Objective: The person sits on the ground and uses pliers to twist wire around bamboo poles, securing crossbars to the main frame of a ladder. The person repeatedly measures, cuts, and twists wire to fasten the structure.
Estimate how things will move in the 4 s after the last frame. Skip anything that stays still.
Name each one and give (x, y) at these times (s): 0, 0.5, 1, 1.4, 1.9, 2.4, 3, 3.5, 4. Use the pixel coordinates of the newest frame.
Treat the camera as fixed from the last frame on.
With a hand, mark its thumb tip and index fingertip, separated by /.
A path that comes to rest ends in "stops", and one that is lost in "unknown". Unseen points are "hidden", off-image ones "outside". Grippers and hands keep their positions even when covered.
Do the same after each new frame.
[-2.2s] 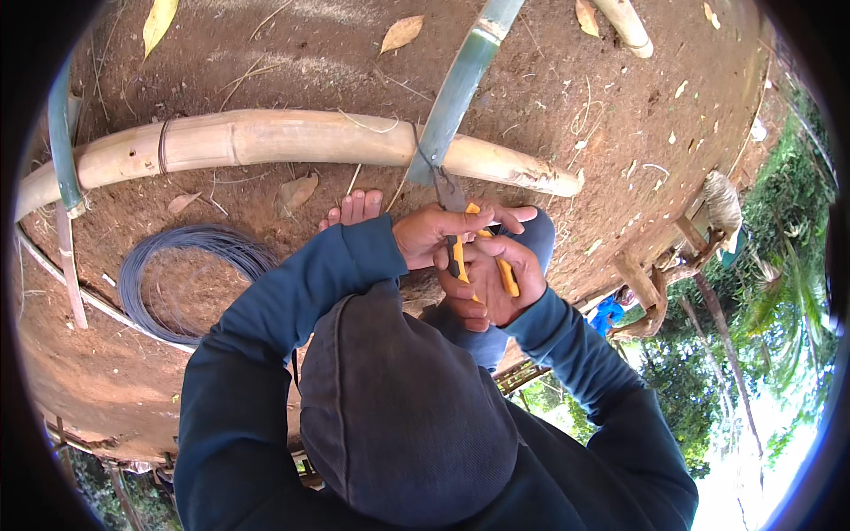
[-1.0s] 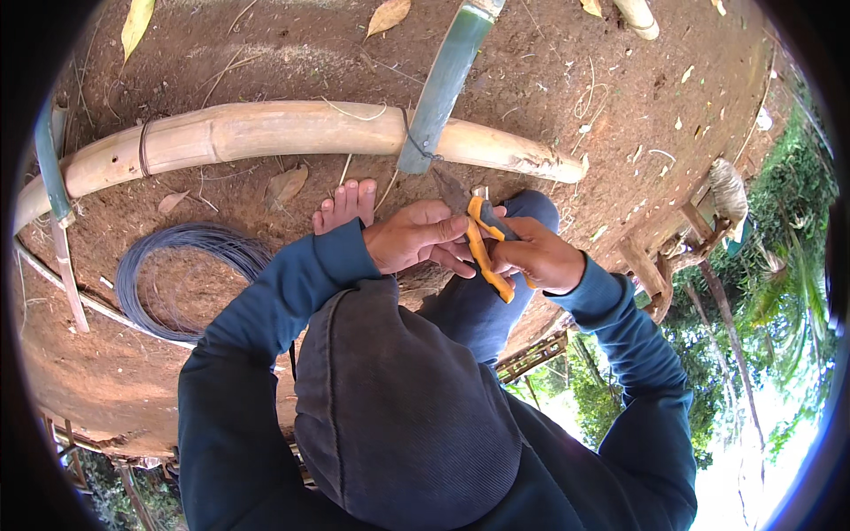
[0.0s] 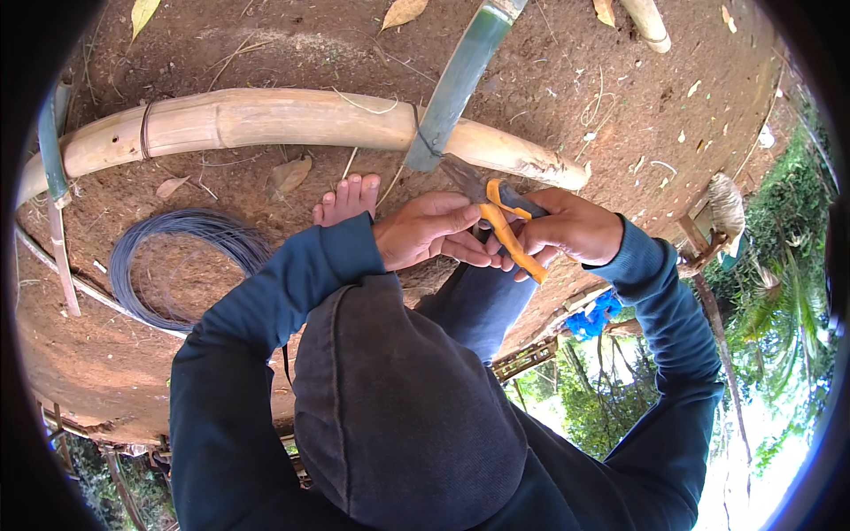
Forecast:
yellow-handled pliers: (493, 206) (482, 206) (454, 202) (488, 174) (478, 203) (480, 189) (483, 203) (465, 220) (465, 212)
left hand: (474, 201)/(499, 224) (464, 205)/(484, 223) (444, 203)/(460, 187) (516, 163)/(541, 184) (499, 179)/(531, 208) (514, 191)/(534, 184) (511, 189)/(538, 189) (495, 240)/(516, 202) (487, 223)/(508, 188)
right hand: (522, 240)/(499, 239) (491, 237)/(482, 235) (450, 230)/(442, 226) (500, 217)/(512, 179) (510, 229)/(464, 244) (495, 235)/(496, 226) (513, 243)/(490, 229) (494, 261)/(445, 236) (485, 245)/(433, 250)

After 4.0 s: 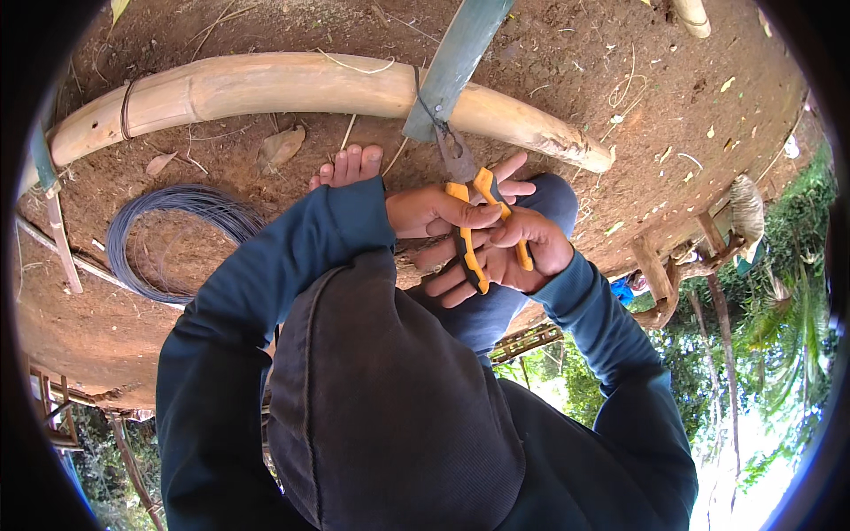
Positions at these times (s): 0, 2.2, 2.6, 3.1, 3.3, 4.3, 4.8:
yellow-handled pliers: (471, 192) (423, 153) (424, 158) (422, 151) (426, 145) (482, 150) (451, 156)
left hand: (494, 207)/(523, 167) (415, 119)/(397, 103) (410, 119)/(393, 103) (407, 117)/(392, 102) (411, 116)/(395, 102) (407, 114)/(391, 100) (403, 116)/(390, 101)
right hand: (491, 231)/(432, 233) (397, 185)/(395, 173) (406, 191)/(405, 176) (406, 184)/(400, 181) (410, 179)/(404, 175) (473, 186)/(463, 186) (440, 197)/(432, 199)

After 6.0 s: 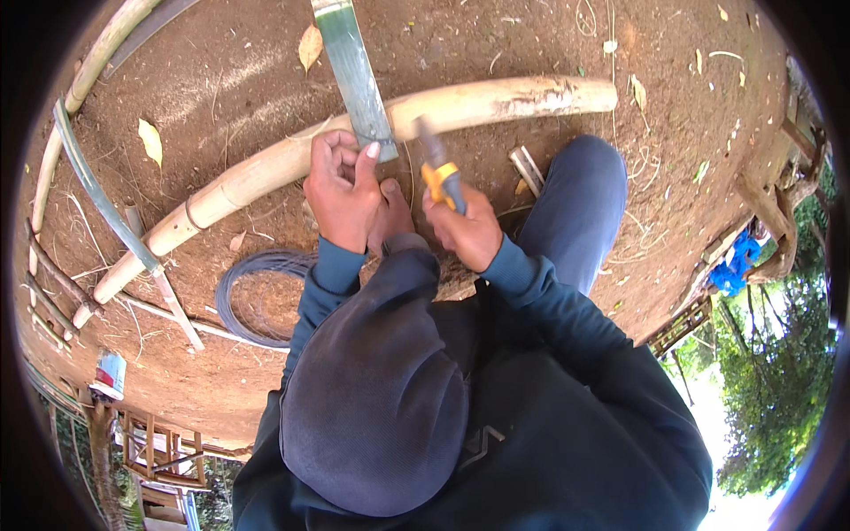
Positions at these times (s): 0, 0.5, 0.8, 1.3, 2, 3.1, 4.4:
yellow-handled pliers: (440, 173) (440, 159) (425, 150) (510, 131) (510, 152) (536, 180) (658, 109)
left hand: (369, 146)/(354, 142) (372, 145)/(354, 140) (373, 142)/(356, 138) (393, 152)/(390, 118) (390, 155)/(392, 116) (326, 5)/(334, 5) outside/(352, 1)
right hand: (428, 207)/(427, 207) (425, 191)/(423, 194) (434, 191)/(438, 196) (503, 158)/(496, 167) (499, 179)/(494, 183) (516, 200)/(514, 197) (667, 133)/(678, 124)

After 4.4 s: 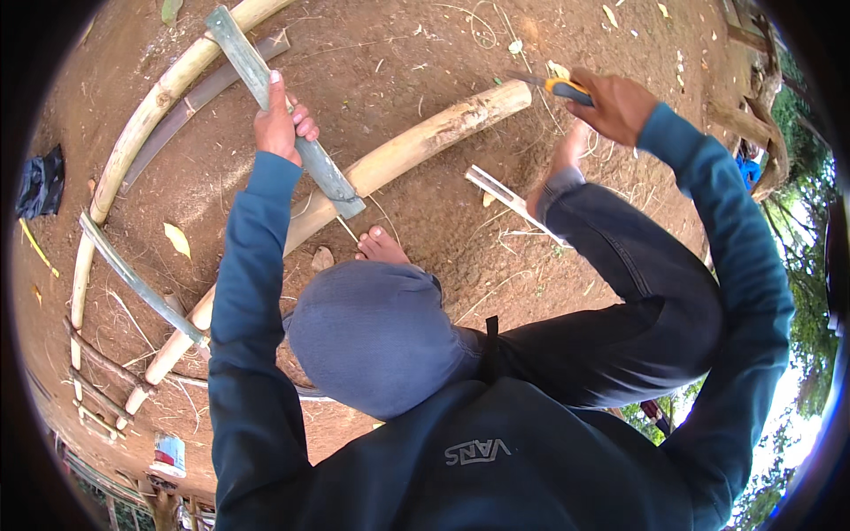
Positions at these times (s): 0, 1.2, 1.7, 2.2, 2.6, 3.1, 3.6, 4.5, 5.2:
yellow-handled pliers: (555, 86) outside (290, 6) (218, 300) (228, 426) (88, 353) hidden outside (322, 338)
length of thin wire: hidden hidden hidden hidden (285, 379) (262, 406) (271, 385) (264, 362) (273, 344)
left hand: (275, 74)/(292, 104) (316, 358)/(313, 354) (327, 364)/(331, 365) (309, 397)/(301, 374) (297, 384)/(280, 380) (262, 417)/(267, 404) (271, 394)/(276, 387) (266, 369)/(265, 367) (273, 359)/(274, 358)
right hand: (570, 103)/(580, 90) outside (312, 1)/outside (236, 284)/(229, 248) (233, 390)/(230, 379) (111, 313)/(106, 283) unknown

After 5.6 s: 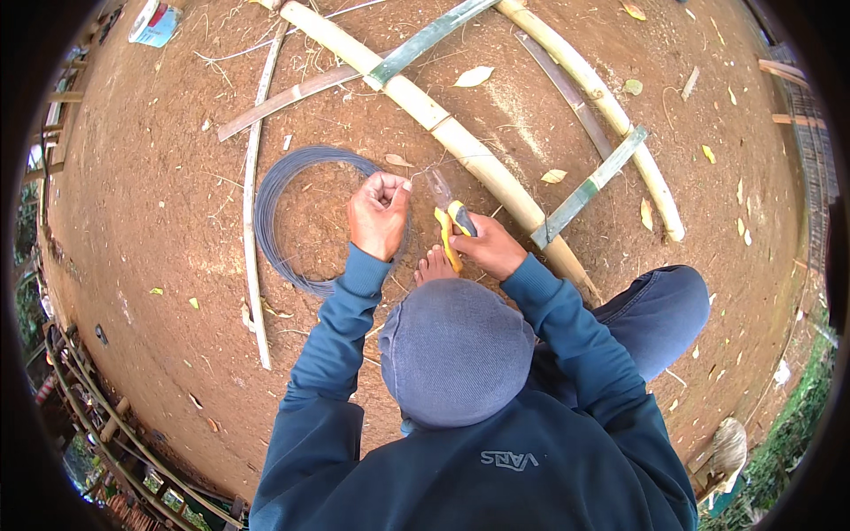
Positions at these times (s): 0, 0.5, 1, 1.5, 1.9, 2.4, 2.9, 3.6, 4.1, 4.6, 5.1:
yellow-handled pliers: (450, 216) (442, 207) (424, 205) (393, 219) (608, 197) (616, 247) stops
length of thin wire: (417, 174) (415, 180) hidden hidden hidden (547, 169) (631, 100) (579, 57) (606, 70) (633, 84) (652, 127)
left hand: (407, 184)/(404, 186) (418, 194)/(416, 196) (404, 193)/(404, 189) (363, 198)/(363, 201) (395, 143)/(383, 106) (543, 162)/(542, 165) (552, 15)/(557, 20) (544, 10)/(551, 15) (553, 18)/(548, 21) outside (620, 37)/(612, 40)
right hand: (452, 237)/(447, 232) (440, 228)/(443, 219) (421, 226)/(429, 213) (397, 238)/(394, 232) (599, 192)/(589, 188) (602, 228)/(610, 219) (699, 194)/(684, 172) (604, 118)/(590, 126) (671, 160)/(658, 155) (690, 162)/(669, 157) (686, 187)/(671, 186)

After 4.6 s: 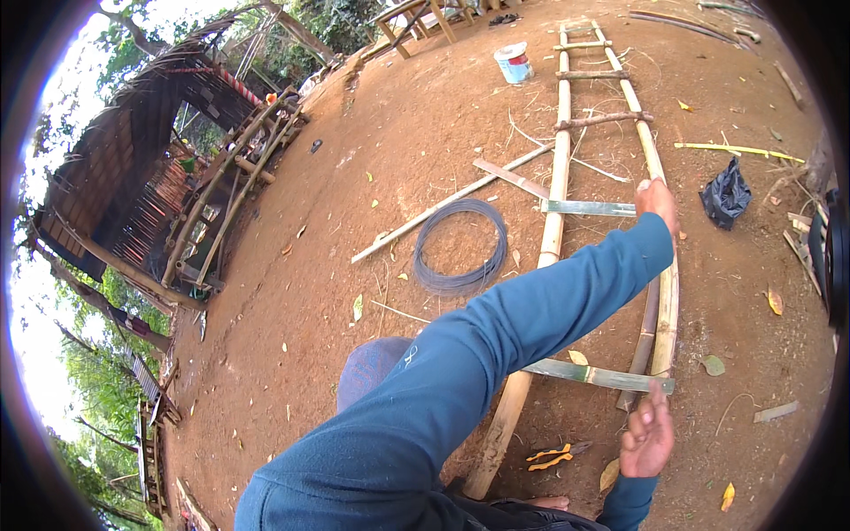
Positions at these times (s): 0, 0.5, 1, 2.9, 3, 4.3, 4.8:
length of thin wire: (657, 292) (656, 348) (651, 414) (700, 434) (692, 438) hidden (638, 417)
left hand: (651, 175)/(661, 189) (683, 258)/(683, 265) (660, 380)/(666, 391) (663, 397)/(671, 398) (663, 390)/(674, 392) (618, 365)/(628, 362) (631, 379)/(646, 379)
right hand: (663, 403)/(649, 385) (641, 425)/(630, 414) (635, 424)/(624, 419) (696, 491)/(697, 481) (692, 491)/(694, 482) (691, 484)/(682, 481) (626, 462)/(618, 470)

